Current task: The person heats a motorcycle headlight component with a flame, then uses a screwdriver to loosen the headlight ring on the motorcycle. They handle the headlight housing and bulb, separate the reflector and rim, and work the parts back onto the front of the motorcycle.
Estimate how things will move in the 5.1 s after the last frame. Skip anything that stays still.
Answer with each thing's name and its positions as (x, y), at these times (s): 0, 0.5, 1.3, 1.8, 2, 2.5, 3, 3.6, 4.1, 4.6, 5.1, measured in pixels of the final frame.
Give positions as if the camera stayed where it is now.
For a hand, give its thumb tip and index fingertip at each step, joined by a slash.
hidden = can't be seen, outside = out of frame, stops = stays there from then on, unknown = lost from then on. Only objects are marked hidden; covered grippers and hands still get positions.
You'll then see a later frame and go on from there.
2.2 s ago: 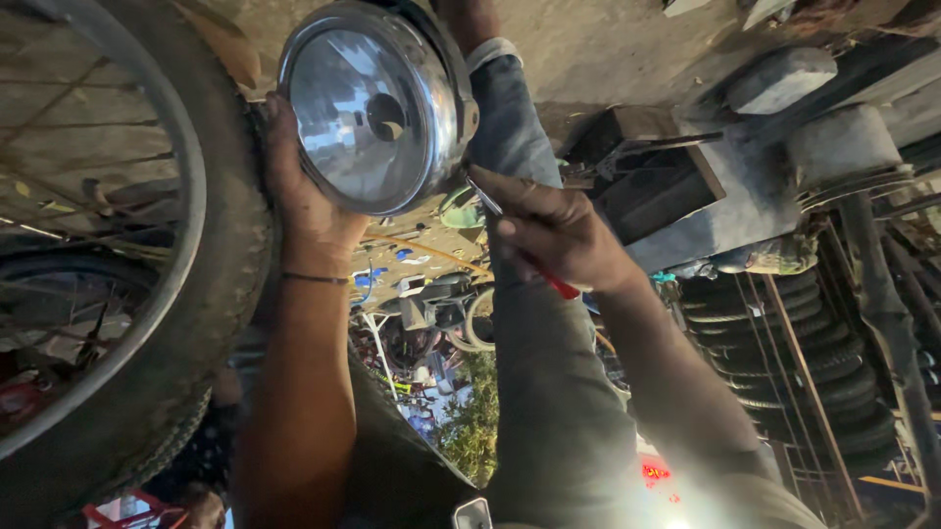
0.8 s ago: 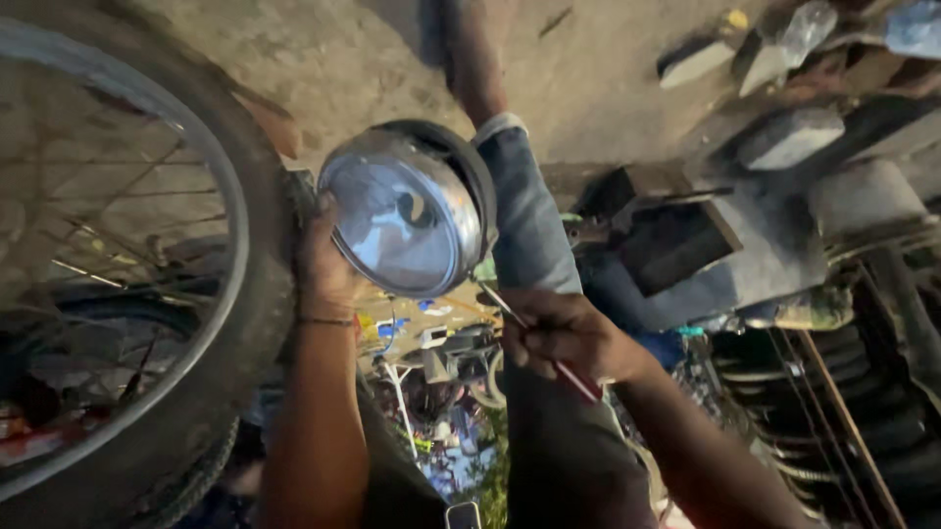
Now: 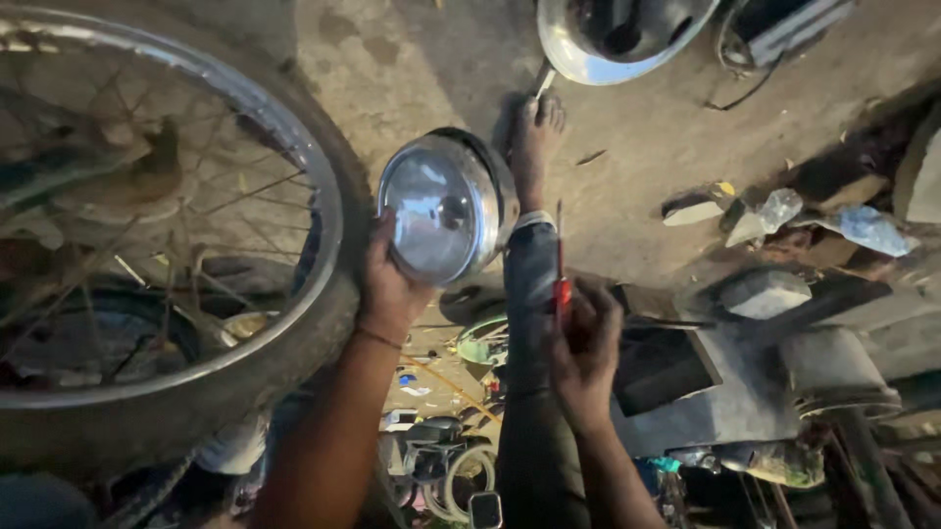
red-handled screwdriver: (562, 279) (647, 229) (664, 303) (632, 212) (658, 236) (638, 253) (622, 272) (642, 285) (627, 310) (623, 265) (603, 238)
chrome-rimmed headlight reflector: (435, 212) (426, 167) (409, 164) (395, 159) (411, 158) (424, 158) (423, 154) (388, 167) (393, 175) (436, 160) (419, 152)
black headlight housing: (493, 176) (483, 130) (473, 134) (458, 121) (475, 115) (487, 105) (492, 102) (462, 131) (465, 139) (495, 97) (478, 108)
left hand: (386, 218)/(415, 201) (380, 184)/(417, 159) (358, 188)/(408, 161) (348, 193)/(388, 161) (359, 185)/(387, 161) (363, 176)/(407, 139) (354, 172)/(402, 136) (334, 183)/(383, 149) (343, 183)/(393, 155) (367, 172)/(413, 145) (368, 171)/(407, 144)
right hand: (555, 327)/(581, 293) (656, 236)/(673, 182) (886, 432)/(664, 329) (848, 269)/(731, 196) (863, 298)/(767, 259) (899, 339)/(765, 334) (930, 379)/(745, 375) outside/(775, 352) (930, 428)/(785, 395) (929, 343)/(730, 344) outside/(747, 305)

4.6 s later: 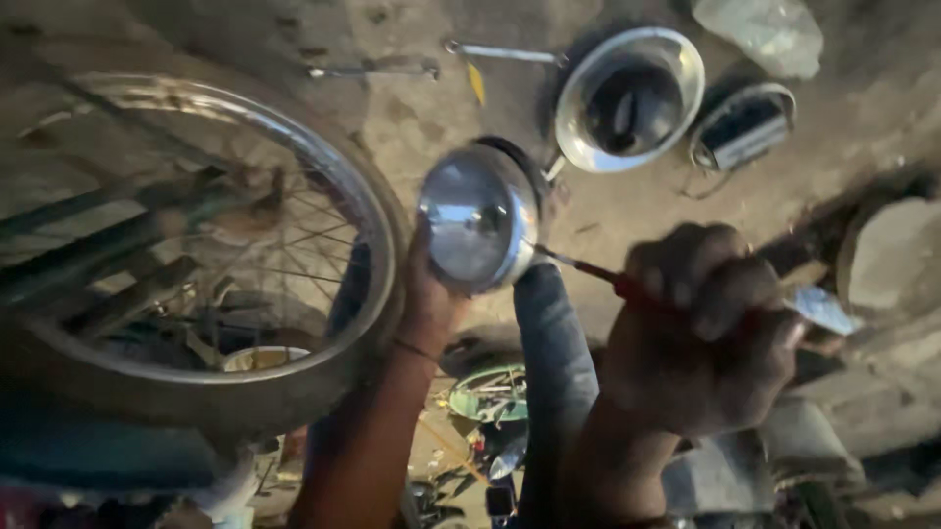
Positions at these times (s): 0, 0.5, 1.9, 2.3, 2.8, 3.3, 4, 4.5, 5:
red-handled screwdriver: (640, 291) (622, 276) (614, 296) (610, 280) hidden hidden hidden hidden (422, 67)
chrome-rimmed headlight reflector: (475, 219) (462, 212) (451, 222) (456, 221) (444, 213) (449, 211) (444, 211) (439, 211) (457, 225)
black headlight housing: (526, 176) (513, 183) (505, 207) (508, 196) (483, 163) (477, 149) (457, 145) (442, 148) (410, 198)
left hand: (420, 224)/(457, 207) (421, 224)/(452, 205) (409, 229)/(449, 213) (412, 234)/(447, 214) (393, 236)/(427, 214) (396, 229)/(422, 210) (390, 235)/(413, 214) (390, 227)/(399, 212) (434, 225)/(404, 220)
right hand: (823, 335)/(711, 343) (843, 339)/(720, 320) (841, 348)/(717, 332) (791, 348)/(690, 298) (521, 201)/(518, 221) (518, 202)/(517, 229) (526, 201)/(510, 235) (528, 177)/(521, 194) (381, 79)/(406, 38)

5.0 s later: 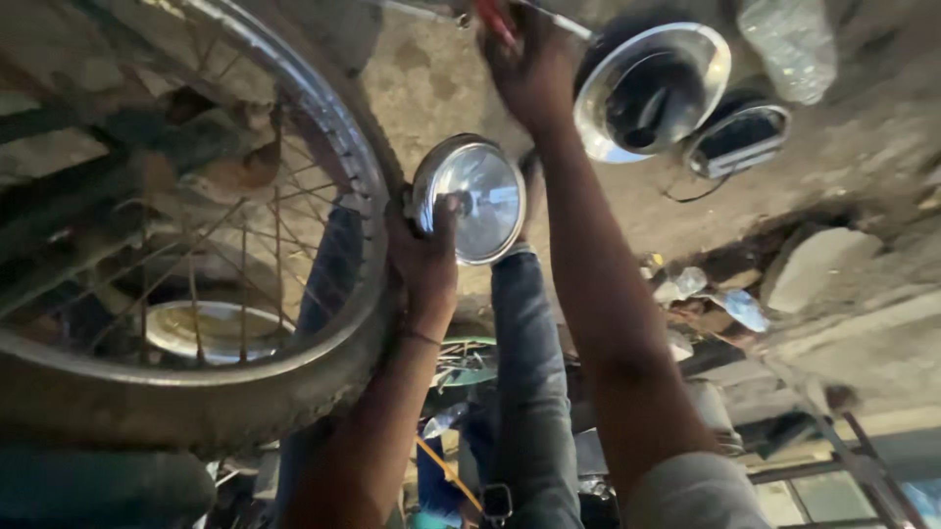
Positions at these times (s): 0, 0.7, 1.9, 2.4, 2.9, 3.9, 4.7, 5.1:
red-handled screwdriver: (494, 21) hidden hidden hidden hidden hidden (530, 122) (530, 122)
chrome-rimmed headlight reflector: (475, 203) (500, 204) (586, 173) hidden hidden hidden (638, 127) (638, 127)
black headlight housing: (426, 165) (453, 190) (487, 217) (480, 213) (484, 215) (554, 231) outside outside
left hand: (453, 200)/(412, 188) (469, 227)/(428, 186) (427, 216)/(435, 213) (397, 220)/(438, 219) (397, 224)/(441, 222) (468, 222)/(478, 249) outside outside
right hand: (443, 24)/outside (489, 175)/(481, 130) (599, 190)/(606, 151) unknown

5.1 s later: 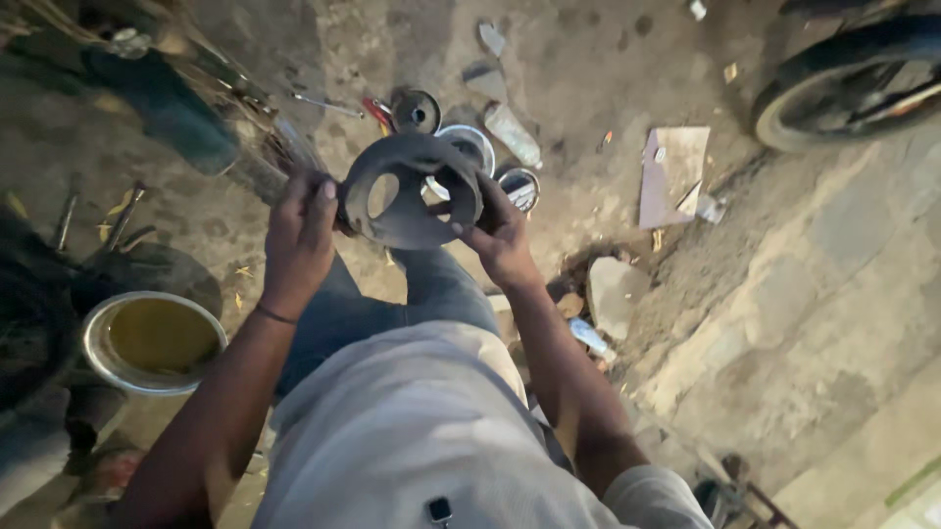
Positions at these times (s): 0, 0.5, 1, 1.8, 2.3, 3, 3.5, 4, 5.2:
black headlight housing: (413, 193) (409, 240) (443, 223) (384, 124) (398, 151) (401, 140) (274, 157) (97, 182) (28, 269)
left hand: (332, 184)/(335, 183) (391, 208)/(379, 165) (394, 184)/(382, 163) (364, 173)/(350, 173) (380, 193)/(334, 122) (376, 255)/(246, 142) (200, 205)/(99, 107) outside outside
right hand: (456, 228)/(467, 169) (462, 254)/(459, 184) (492, 193)/(481, 157) (461, 195)/(466, 109) (477, 190)/(475, 98) (414, 145)/(394, 117) (280, 148)/(258, 133) (199, 169)/(189, 130) (68, 72)/(76, 76)

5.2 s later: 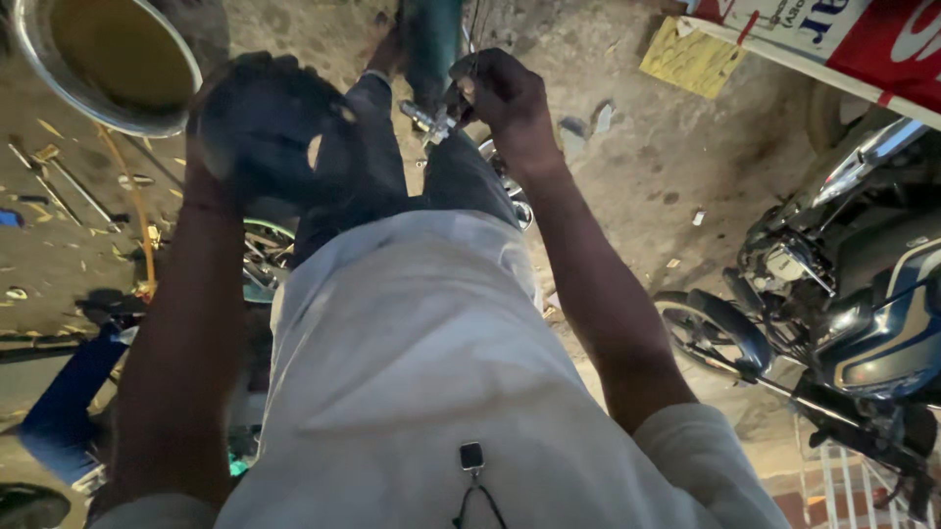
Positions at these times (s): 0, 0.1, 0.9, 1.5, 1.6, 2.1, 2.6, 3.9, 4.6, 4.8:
black headlight housing: (276, 135) (275, 123) (333, 76) (336, 88) (338, 89) (344, 83) (324, 143) (363, 165) (441, 78) (448, 66)
headlight bulb: (429, 123) (430, 123) (422, 101) (429, 97) (432, 95) (444, 100) hidden hidden hidden hidden
left hand: (246, 98)/(280, 69) (251, 88)/(281, 59) (303, 40)/(300, 3) (291, 60)/(281, 26) (294, 65)/(280, 31) (293, 95)/(287, 46) (310, 84)/(333, 69) (381, 105)/(416, 102) (547, 14)/outside (558, 8)/outside
right hand: (465, 79)/(459, 73) (465, 78)/(458, 72) (454, 48)/(462, 50) (463, 45)/(475, 40) (465, 43)/(476, 41) (461, 44)/(458, 50) (481, 24)/outside (525, 32)/(527, 38) (536, 5)/(548, 6) (544, 1)/outside

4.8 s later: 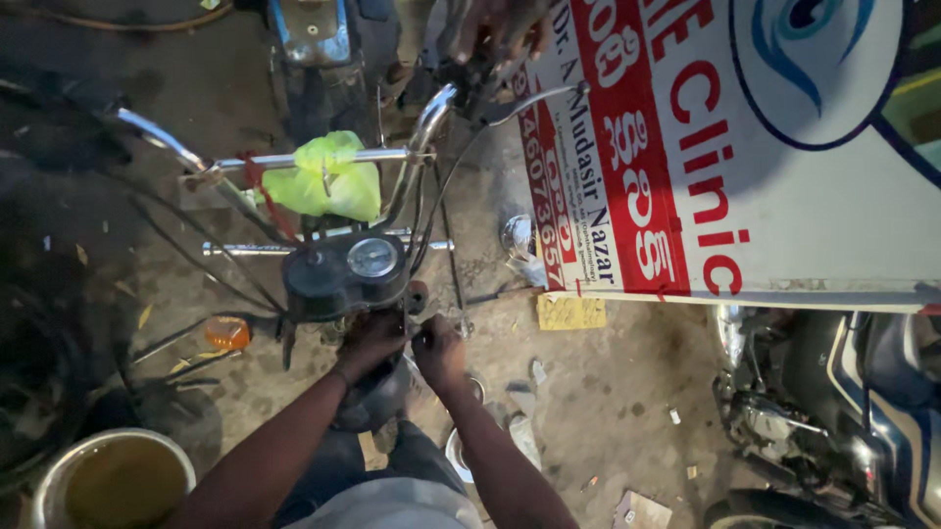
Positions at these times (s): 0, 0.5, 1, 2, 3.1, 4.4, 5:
black headlight housing: (370, 386) (363, 392) (354, 395) (372, 412) (383, 382) (450, 441) (445, 434)
headlight bulb: hidden hidden (400, 342) (418, 403) (474, 387) (452, 446) hidden
left hand: (424, 331)/(417, 323) (406, 339)/(406, 323) (403, 339)/(405, 326) (381, 342)/(373, 346) (349, 394)/(333, 360) (426, 452)/(423, 395) (424, 448)/(418, 388)
right hand: (417, 331)/(423, 327) (407, 341)/(418, 326) (402, 347)/(402, 342) (429, 411)/(430, 398) (468, 405)/(459, 403) (461, 448)/(446, 445) (468, 446)/(462, 428)

